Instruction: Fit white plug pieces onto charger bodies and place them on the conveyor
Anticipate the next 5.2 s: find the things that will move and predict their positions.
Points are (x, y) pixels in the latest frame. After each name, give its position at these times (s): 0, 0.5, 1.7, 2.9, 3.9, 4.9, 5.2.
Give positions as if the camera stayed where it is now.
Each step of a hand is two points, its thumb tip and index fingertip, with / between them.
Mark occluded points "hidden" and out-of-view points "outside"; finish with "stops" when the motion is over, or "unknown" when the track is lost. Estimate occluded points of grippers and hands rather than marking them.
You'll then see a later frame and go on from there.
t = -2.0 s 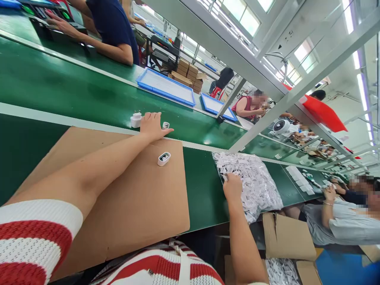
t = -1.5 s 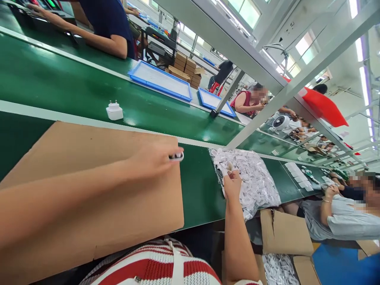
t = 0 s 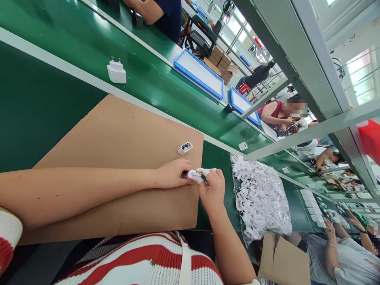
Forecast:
white charger body: (191, 175) (207, 181) (80, 44) stops
white charger body: (185, 148) (185, 148) (188, 150) (189, 172) (184, 169) (207, 122) (149, 88)
white charger body: (243, 146) (243, 146) (243, 146) (243, 146) (243, 146) (243, 146) (188, 108)
white plug piece: (197, 175) (212, 181) (75, 30) stops
white plug piece: hidden hidden (221, 201) (200, 175) (185, 167) (212, 120) (150, 80)
white plug piece: hidden hidden hidden hidden hidden (239, 177) (231, 170)
left hand: (197, 182)/(191, 181) (202, 181)/(198, 176) (193, 161)/(189, 149) (191, 178)/(189, 169) (191, 177)/(186, 173) (199, 125)/(198, 117) (180, 114)/(179, 97)
right hand: (204, 179)/(197, 175) (213, 178)/(217, 170) (212, 185)/(209, 177) (204, 170)/(205, 165) (197, 175)/(187, 167) (239, 180)/(241, 175) (232, 173)/(234, 165)

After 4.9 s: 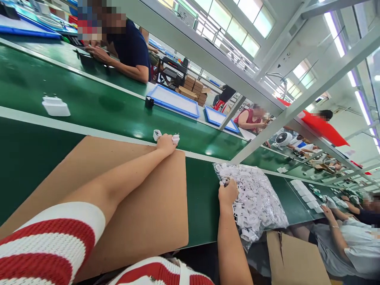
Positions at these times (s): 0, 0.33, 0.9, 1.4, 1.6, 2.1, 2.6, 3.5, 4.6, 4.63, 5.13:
white charger body: (175, 140) (115, 126) stops
white charger body: (157, 135) (157, 133) (176, 183) (170, 185) (169, 185) (166, 185) (173, 185) (160, 132) (149, 137) stops
white charger body: hidden hidden (227, 153) (227, 153) (227, 153) (227, 153) (227, 153) (227, 153) (196, 151) (194, 153) (180, 185)
white plug piece: (176, 138) (114, 120) stops
white plug piece: (224, 182) (213, 177) (197, 185) (189, 185) (180, 183) (175, 183) (176, 184) (161, 130) (156, 138) stops
white plug piece: hidden hidden hidden hidden hidden hidden hidden (218, 182) (210, 180) (210, 181) (193, 185)
left hand: (177, 144)/(175, 138) (157, 138)/(154, 124) (182, 189)/(173, 183) (178, 194)/(178, 186) (178, 192)/(174, 189) (178, 191)/(171, 192) (180, 192)/(174, 191) (170, 134)/(163, 127) (196, 156)/(196, 150) (195, 159)/(196, 152) (181, 195)/(182, 180)
right hand: (225, 185)/(226, 180) (213, 179)/(216, 172) (194, 186)/(196, 181) (186, 186)/(188, 180) (185, 187)/(181, 178) (184, 188)/(174, 187) (180, 187)/(178, 177) (217, 183)/(217, 180) (207, 180)/(207, 176) (206, 181)/(207, 177) (194, 184)/(195, 178)

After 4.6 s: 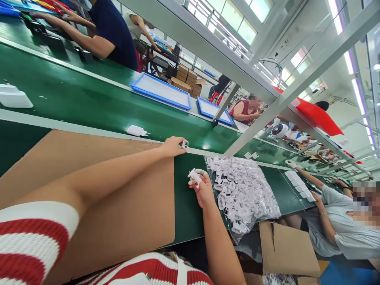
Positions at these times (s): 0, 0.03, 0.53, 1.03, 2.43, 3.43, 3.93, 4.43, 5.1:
white charger body: (185, 145) (182, 147) (169, 181) (169, 183) (166, 158) (107, 118) stops
white plug piece: (194, 176) (194, 176) (189, 180) (180, 181) (168, 156) (106, 112) stops
brown cardboard sheet: (98, 194) (98, 194) (98, 194) (98, 194) (98, 194) (101, 202) (128, 197) (122, 196) (96, 193)
left hand: (184, 150)/(185, 143) (182, 153)/(184, 146) (165, 193)/(167, 176) (164, 190)/(162, 188) (161, 165)/(161, 160) (87, 181)/(84, 154) (145, 172)/(137, 157) (161, 175)/(163, 164) (160, 177)/(163, 165)
right hand: (193, 176)/(195, 171) (193, 176)/(194, 172) (179, 180)/(181, 174) (169, 186)/(161, 178) unknown

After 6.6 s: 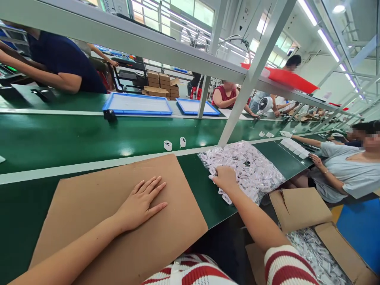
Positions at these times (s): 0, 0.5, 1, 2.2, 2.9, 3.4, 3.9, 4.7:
white charger body: (168, 146) (168, 146) (157, 160) (129, 190) (136, 191) (126, 149) outside outside
white charger body: (183, 142) (183, 142) (183, 142) (183, 142) (183, 142) (183, 142) (86, 150) (162, 188)
white plug piece: (213, 177) (182, 192) (170, 197) (114, 189) (130, 192) (124, 146) outside outside
white plug piece: hidden hidden hidden hidden hidden (215, 183) (194, 193) (178, 194)
left hand: (165, 202)/(167, 183) (157, 151)/(148, 141) (163, 162)/(160, 159) (161, 187)/(159, 187) (164, 186)/(161, 186) (147, 147)/(142, 146) (112, 140)/(116, 154) (170, 194)/(169, 187)
right hand: (215, 176)/(217, 176) (189, 187)/(187, 178) (182, 196)/(181, 186) (166, 182)/(156, 184) (165, 182)/(164, 173) (221, 186)/(218, 184) (195, 194)/(194, 182) (183, 184)/(188, 186)

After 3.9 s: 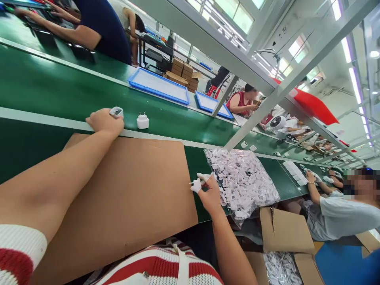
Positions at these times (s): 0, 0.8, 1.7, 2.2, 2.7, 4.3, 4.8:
white charger body: (116, 112) (168, 171) (172, 176) (173, 177) (177, 178) hidden (110, 117)
white plug piece: (196, 185) (191, 184) (188, 174) (183, 176) (184, 176) hidden (117, 113)
white plug piece: hidden hidden hidden hidden hidden (189, 169) (181, 170)
left hand: (135, 111)/(131, 126) (172, 179)/(172, 172) (171, 181)/(171, 178) stops
right hand: (194, 187)/(196, 175) (187, 174)/(189, 177) (174, 170)/(174, 169) (174, 174)/(165, 172) (175, 173)/(166, 170) (190, 177)/(193, 173) (176, 179)/(184, 170)

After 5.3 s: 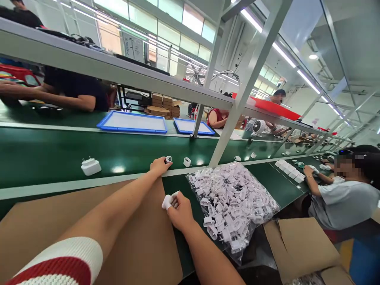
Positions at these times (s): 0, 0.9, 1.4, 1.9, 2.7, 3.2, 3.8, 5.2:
white charger body: (168, 160) (128, 214) (125, 216) (120, 219) (123, 216) (97, 193) (70, 169) (70, 169)
white charger body: (187, 162) (187, 162) (187, 162) (187, 162) (187, 162) (187, 162) (119, 163) (178, 212)
white plug piece: (167, 202) (155, 210) (157, 214) (123, 215) (130, 210) (101, 188) (68, 162) (68, 162)
white plug piece: hidden hidden hidden hidden hidden hidden (191, 213) (163, 212)
left hand: (173, 162)/(169, 160) (138, 217)/(140, 212) (135, 220)/(139, 212) (135, 220)/(133, 221) (136, 219)/(132, 221) unknown
right hand: (166, 205)/(170, 202) (158, 209)/(162, 208) (161, 213)/(161, 208) (141, 213)/(128, 211) (147, 210)/(137, 212) (198, 222)/(198, 212) (193, 217)/(188, 220) (167, 213)/(162, 213)

